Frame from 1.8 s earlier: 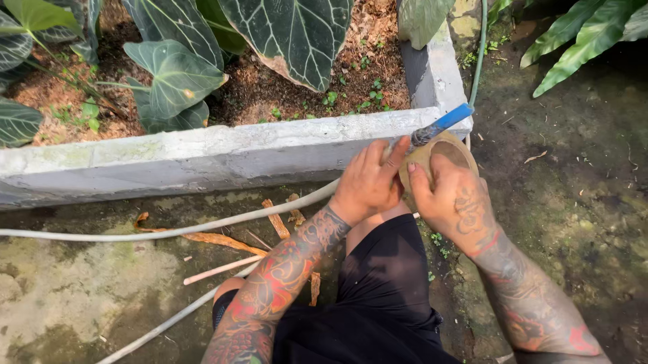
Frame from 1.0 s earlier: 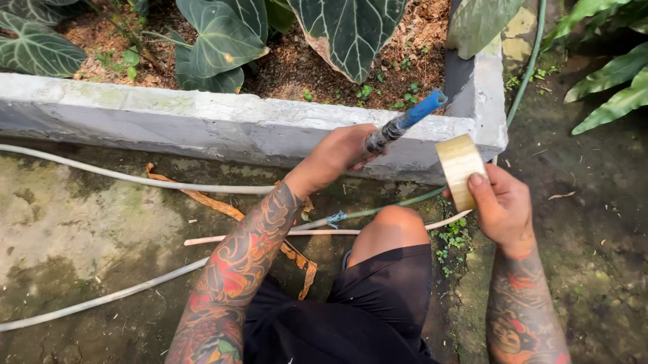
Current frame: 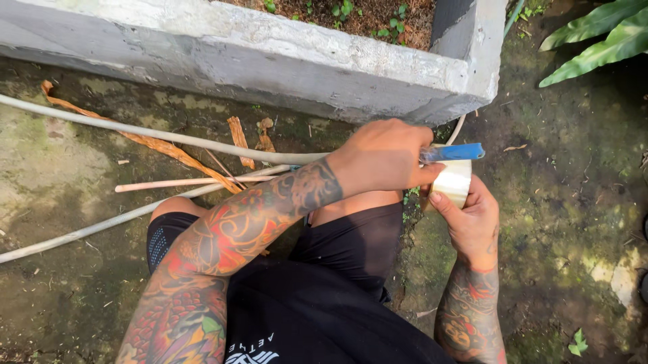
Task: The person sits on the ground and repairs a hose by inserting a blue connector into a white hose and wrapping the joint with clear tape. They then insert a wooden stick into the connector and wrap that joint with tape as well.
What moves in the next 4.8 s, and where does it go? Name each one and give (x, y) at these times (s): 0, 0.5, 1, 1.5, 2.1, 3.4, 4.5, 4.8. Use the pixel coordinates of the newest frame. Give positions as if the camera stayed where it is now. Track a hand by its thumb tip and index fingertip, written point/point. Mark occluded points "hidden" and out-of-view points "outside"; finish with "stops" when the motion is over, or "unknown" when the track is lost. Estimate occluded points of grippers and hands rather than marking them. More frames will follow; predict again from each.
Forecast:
roll of clear tape: (452, 182) (479, 177) (482, 177) (439, 200) (341, 136) hidden hidden hidden
white hose with blue connector: (289, 159) (323, 139) (288, 158) (157, 183) (127, 135) (88, 296) (81, 327) (94, 302)
pinkish-beige hose: (213, 181) (213, 181) (213, 181) (213, 181) (213, 181) (213, 181) (150, 227) (135, 225)
long dried orange leaf: (157, 145) (157, 145) (157, 145) (157, 145) (157, 145) hidden (155, 167) (155, 167)
thin brown twig: (225, 169) (225, 169) (225, 169) (225, 169) (225, 169) hidden (138, 202) (138, 202)
left hand: (441, 170)/(426, 151) (435, 128)/(474, 75) (395, 197)/(399, 173) (302, 140)/(292, 135) (184, 168)/(183, 160) (152, 337)/(158, 316) (185, 250)/(177, 240) (198, 221)/(196, 206)
right hand: (436, 195)/(440, 177) (439, 202)/(451, 172) (435, 214)/(448, 185) (409, 213)/(422, 208) (291, 195)/(290, 190) unknown

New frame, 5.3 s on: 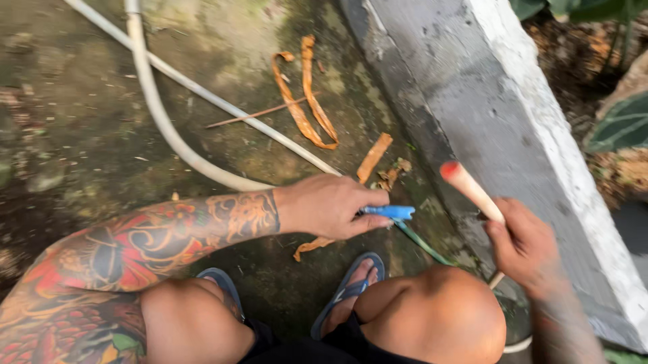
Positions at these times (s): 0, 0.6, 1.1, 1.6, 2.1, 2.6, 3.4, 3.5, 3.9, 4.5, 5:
white hose with blue connector: (225, 178) (214, 179) (218, 175) (227, 175) (244, 178) (263, 192) (264, 192) (263, 195) (260, 195) (285, 191) (272, 201)
pinkish-beige hose: (480, 198) (497, 246) (512, 249) (527, 231) (527, 227) (524, 254) (466, 282) (458, 264) (566, 277) (485, 250) (451, 251)
left hand: (387, 232)/(382, 215) (386, 249)/(377, 233) (398, 248)/(379, 235) (409, 243)/(384, 228) (420, 240)/(390, 220) (414, 287)/(393, 258) (403, 294)/(383, 269) (402, 279)/(384, 260) (393, 254)/(375, 247) (413, 233)/(399, 231) (384, 259)/(387, 256)
right hand: (485, 214)/(480, 198) (540, 287)/(533, 253) (579, 281)/(573, 262) (577, 268)/(582, 241) (547, 253)/(561, 222) (463, 277)/(474, 252) (440, 292)/(452, 282) (442, 281)/(448, 270) (425, 249)/(447, 252) (478, 279)/(476, 284) (437, 247)/(472, 261)

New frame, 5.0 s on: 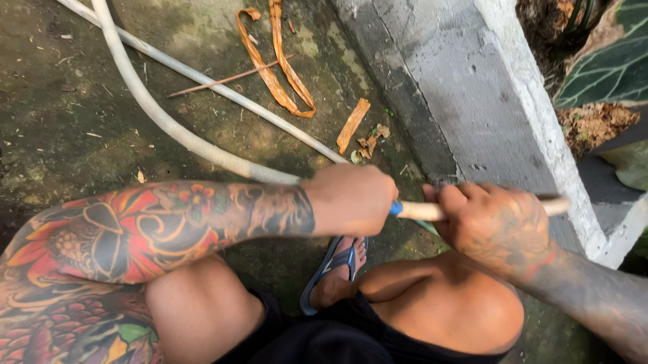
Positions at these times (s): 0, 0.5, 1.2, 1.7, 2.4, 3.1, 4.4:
white hose with blue connector: (248, 169) (184, 132) (267, 151) (290, 123) (302, 132) (318, 160) (302, 147)
pinkish-beige hose: (430, 211) (432, 202) (566, 208) (560, 218) (583, 211) (645, 186) (452, 210)
left hand: (370, 220)/(373, 217) (343, 226)/(330, 215) (368, 196)/(364, 190) (406, 174)/(399, 170) (415, 178)/(407, 178) (420, 180)/(407, 176) (421, 170)/(412, 173)
right hand: (423, 204)/(457, 214) (435, 184)/(467, 189) (429, 220)/(449, 220) (436, 216)/(479, 223) (443, 205)/(462, 203) (471, 146)/(504, 171) (428, 194)/(440, 184)

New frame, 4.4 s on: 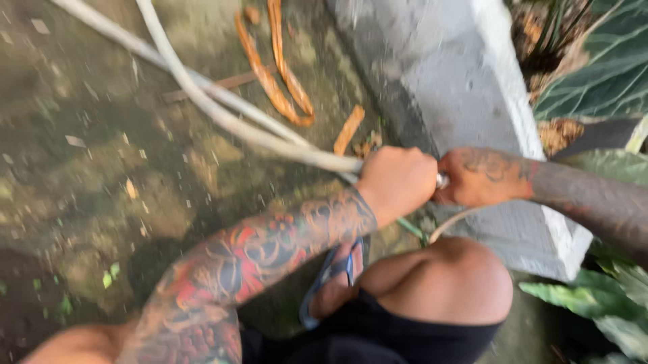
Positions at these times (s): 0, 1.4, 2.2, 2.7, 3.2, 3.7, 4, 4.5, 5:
roll of clear tape: hidden (456, 280) (394, 271) (448, 253) (456, 217) (474, 215) (459, 221) (460, 215) (454, 217)
white hose with blue connector: (309, 156) (243, 94) (400, 146) (346, 144) (342, 127) (360, 140) (349, 151) (330, 145) (339, 145)
pinkish-beige hose: (456, 217) (466, 156) (553, 227) (586, 178) (603, 174) (615, 185) (598, 199) (594, 189) (616, 184)
left hand: (427, 180)/(418, 182) (343, 151)/(343, 129) (458, 229)/(475, 202) (463, 191)/(474, 154) (447, 181)/(467, 180) (477, 190)/(473, 182) (481, 170)/(482, 154) (448, 212)/(450, 160) (458, 186)/(463, 163)
right hand: (434, 203)/(442, 192) (365, 151)/(382, 131) (391, 271)/(390, 274) (462, 284)/(457, 259) (448, 247)/(448, 219) (450, 234)/(450, 214) (441, 231)/(440, 211) (448, 228)/(445, 206) (453, 240)/(450, 218)

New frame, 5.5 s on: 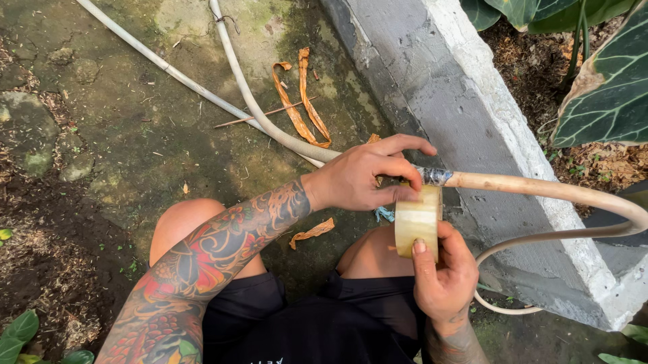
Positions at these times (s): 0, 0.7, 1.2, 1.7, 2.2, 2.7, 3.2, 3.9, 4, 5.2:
roll of clear tape: (418, 220) (421, 214) (418, 207) (435, 152) (401, 109) (450, 119) (434, 139) (445, 193) (448, 197) (428, 213)
white hose with blue connector: (304, 149) (305, 151) (297, 145) (284, 148) (275, 147) (327, 145) (338, 161) (339, 159) (341, 161) (315, 142)
pinkish-beige hose: (557, 190) (553, 186) (549, 179) (545, 199) (551, 166) (620, 163) (502, 164) (577, 169) (584, 174) (601, 147)
left hand: (411, 200)/(414, 188) (422, 181)/(413, 173) (423, 173)/(418, 155) (417, 193)/(392, 179) (392, 184)/(405, 161) (441, 165)/(439, 151) (445, 176)/(440, 165) (440, 184)/(444, 156) (441, 188)/(446, 170) (436, 159)/(436, 143)
right hand: (420, 243)/(421, 225) (423, 229)/(425, 213) (422, 222)/(422, 201) (425, 201)/(430, 183) (422, 145)/(434, 116) (475, 128)/(475, 153) (430, 44)/(432, 106) (439, 159)/(442, 176) (441, 158)/(438, 178) (455, 199)/(440, 198)

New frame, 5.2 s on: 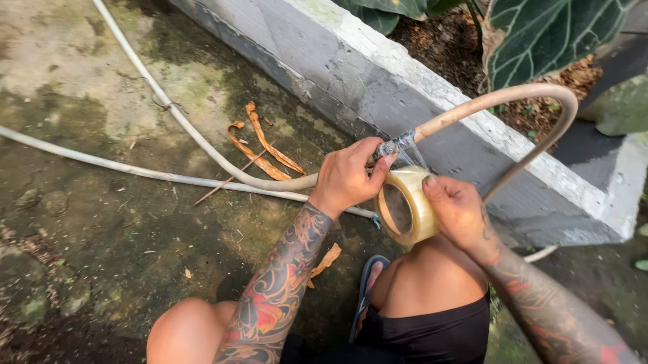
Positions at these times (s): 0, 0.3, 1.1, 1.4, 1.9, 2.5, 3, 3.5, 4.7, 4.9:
roll of clear tape: (407, 205) (409, 166) (345, 167) (355, 167) (419, 189) (420, 183) (405, 174) (385, 128) (421, 201) (419, 202)
white hose with blue connector: (278, 186) (260, 173) (268, 209) (242, 200) (271, 188) (289, 187) (257, 184) (247, 193) (308, 188) (308, 189)
pinkish-beige hose: (511, 94) (512, 66) (493, 190) (488, 156) (518, 94) (523, 97) (519, 100) (514, 147) (533, 124) (529, 124)
left hand: (389, 157)/(383, 144) (382, 130)/(374, 116) (377, 232)/(381, 204) (357, 214)/(368, 203) (388, 171)/(409, 135) (393, 162)/(393, 133) (380, 150)/(370, 149) (371, 193)/(369, 179) (400, 198)/(418, 154) (400, 192)/(416, 152)
right hand: (424, 184)/(412, 188) (413, 161)/(404, 164) (392, 178)/(378, 176) (384, 164)/(378, 166) (494, 144)/(471, 144) (411, 165)/(422, 171) (400, 171)/(407, 155) (396, 175)/(395, 154) (411, 206)/(434, 182) (407, 203)/(428, 199)

